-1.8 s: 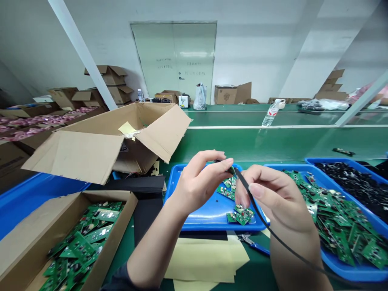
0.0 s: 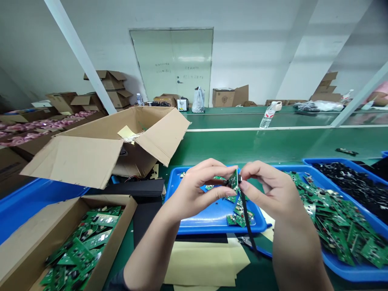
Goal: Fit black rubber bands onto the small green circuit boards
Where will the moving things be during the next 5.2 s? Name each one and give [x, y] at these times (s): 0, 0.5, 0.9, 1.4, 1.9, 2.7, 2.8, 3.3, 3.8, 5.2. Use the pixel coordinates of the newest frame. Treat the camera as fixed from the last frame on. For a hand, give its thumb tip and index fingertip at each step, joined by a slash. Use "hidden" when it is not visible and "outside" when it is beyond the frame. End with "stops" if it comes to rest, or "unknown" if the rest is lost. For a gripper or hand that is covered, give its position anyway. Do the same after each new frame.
small green circuit board: [233, 179] [241, 179] [245, 179] [237, 176] [240, 181] [227, 171] [228, 171] [236, 170] [220, 181] [237, 210]
black rubber strip: [246, 214] [248, 212] [254, 202] [243, 164] [253, 158] [249, 213] [261, 238] [221, 209] [239, 217] [258, 212]
left hand: [233, 197]/[241, 172] [238, 196]/[256, 172] [241, 196]/[259, 175] [233, 193]/[250, 170] [235, 192]/[244, 171] [225, 180]/[227, 164] [225, 180]/[229, 165] [230, 185]/[231, 179] [217, 183]/[218, 185] [232, 209]/[232, 216]
right hand: [237, 183]/[241, 183] [243, 181]/[243, 186] [249, 176]/[251, 179] [253, 171]/[254, 160] [252, 181]/[258, 183] [240, 191]/[238, 194] [237, 191]/[237, 203] [221, 218]/[221, 227] [234, 227]/[242, 235] [263, 207]/[268, 219]

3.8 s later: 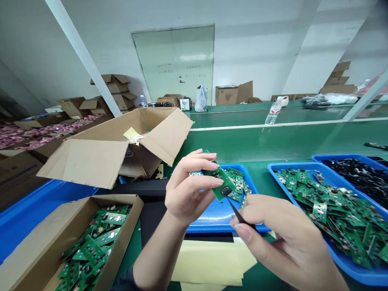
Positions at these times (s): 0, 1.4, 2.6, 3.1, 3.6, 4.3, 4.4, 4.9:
small green circuit board: [221, 181] [237, 211] [249, 187] [245, 179] [251, 177] [243, 191] [242, 192] [226, 188]
black rubber strip: [240, 217] [260, 212] [256, 195] [250, 183] [252, 177] [265, 191] [263, 189] hidden
left hand: [218, 183]/[218, 186] [233, 209]/[232, 216] [252, 205]/[258, 180] [246, 196]/[256, 172] [245, 185]/[264, 159] [245, 185]/[250, 170] [244, 186]/[248, 175] [221, 177]/[226, 165]
right hand: [236, 228]/[244, 236] [265, 207]/[270, 220] [255, 200]/[270, 218] [252, 193]/[258, 208] [253, 184]/[259, 202] [252, 182]/[259, 195] [252, 185]/[262, 198] [284, 160]/[288, 175]

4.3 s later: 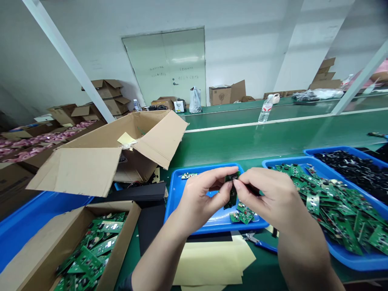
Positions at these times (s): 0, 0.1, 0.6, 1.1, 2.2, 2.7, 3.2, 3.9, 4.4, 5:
small green circuit board: [230, 191] [230, 192] [213, 190] [211, 185] [284, 218] hidden hidden hidden hidden hidden
black rubber strip: [252, 189] [250, 187] hidden hidden hidden hidden hidden [246, 175] [217, 147] [212, 176]
small green circuit board: hidden hidden hidden hidden hidden hidden hidden hidden [179, 158] [202, 171]
left hand: [232, 185]/[237, 170] [232, 186]/[235, 175] [208, 179]/[212, 167] [205, 175]/[201, 162] [281, 224]/[299, 207] [260, 222]/[261, 192] [240, 211]/[242, 183] [224, 190]/[223, 169] [186, 159]/[196, 156] [220, 175]/[217, 172]
right hand: [239, 182]/[247, 194] [239, 184]/[250, 197] [269, 158]/[274, 173] [241, 201]/[238, 183] [288, 224]/[345, 196] [318, 186]/[306, 163] [259, 210]/[246, 180] [241, 192]/[252, 167] [218, 164]/[219, 136] [228, 176]/[212, 170]

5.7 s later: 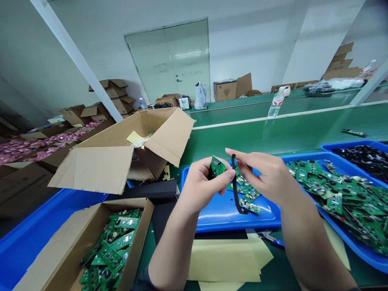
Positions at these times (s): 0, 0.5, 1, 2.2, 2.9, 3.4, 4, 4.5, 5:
black rubber strip: [235, 188] [236, 186] [241, 183] [259, 183] [250, 166] [241, 149] [253, 151] [256, 142] [250, 172]
small green circuit board: [218, 168] [216, 167] [220, 167] [233, 175] [234, 174] [232, 170] [232, 166] [243, 170] [235, 162]
left hand: [240, 174]/[230, 176] [238, 173]/[229, 173] [245, 180]/[232, 176] [239, 169]/[248, 169] [241, 166]/[238, 184] [237, 165]/[241, 177] [233, 166]/[242, 171] [247, 178]/[249, 161] [237, 173]/[240, 154]
right hand: [240, 165]/[227, 152] [238, 164]/[228, 162] [237, 171]/[236, 181] [247, 177]/[257, 188] [255, 167]/[258, 174] [248, 165]/[241, 146] [252, 175]/[250, 170] [255, 168]/[258, 171] [291, 189]/[280, 185]

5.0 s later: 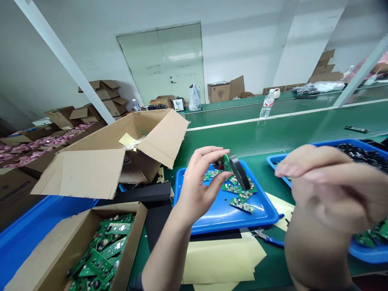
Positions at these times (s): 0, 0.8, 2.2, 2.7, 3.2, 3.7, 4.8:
black rubber strip: [239, 172] [281, 207] [243, 160] [245, 155] [251, 147] [251, 149] [259, 157]
small green circuit board: [225, 163] [235, 172] [232, 178] [232, 180] [233, 170] [229, 166] [233, 167]
left hand: [227, 174]/[230, 155] [238, 186]/[239, 161] [229, 172]/[240, 156] [230, 176]/[240, 170] [238, 179]/[235, 164] [236, 177]/[234, 160] [235, 178]/[234, 158]
right hand: [276, 188]/[266, 185] [243, 182]/[253, 200] [247, 162]/[247, 165] [250, 158]/[249, 157] [249, 157]/[282, 112] [241, 173]/[240, 164] [250, 174]/[248, 174]

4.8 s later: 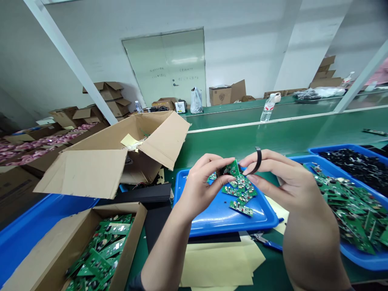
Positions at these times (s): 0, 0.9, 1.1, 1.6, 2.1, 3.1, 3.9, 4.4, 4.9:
black rubber strip: [258, 160] [250, 191] [248, 196] [246, 197] [242, 196] [247, 186] [248, 171] [244, 164] [239, 165]
small green circuit board: [233, 170] [234, 170] [233, 170] [234, 172] [232, 173] [226, 166] [240, 170] [240, 164] [232, 161]
left hand: [235, 180]/[234, 161] [236, 179]/[237, 162] [235, 179]/[236, 161] [236, 185]/[238, 165] [235, 185]/[236, 167] [231, 177]/[227, 160] [245, 179]/[244, 169] [242, 173]/[241, 159] [233, 169]/[232, 156]
right hand: [249, 177]/[247, 177] [241, 177]/[243, 184] [241, 178]/[244, 183] [239, 181]/[243, 184] [235, 176]/[239, 181] [231, 169]/[235, 175] [250, 174]/[254, 178] [248, 167]/[250, 172] [243, 170]/[246, 175]

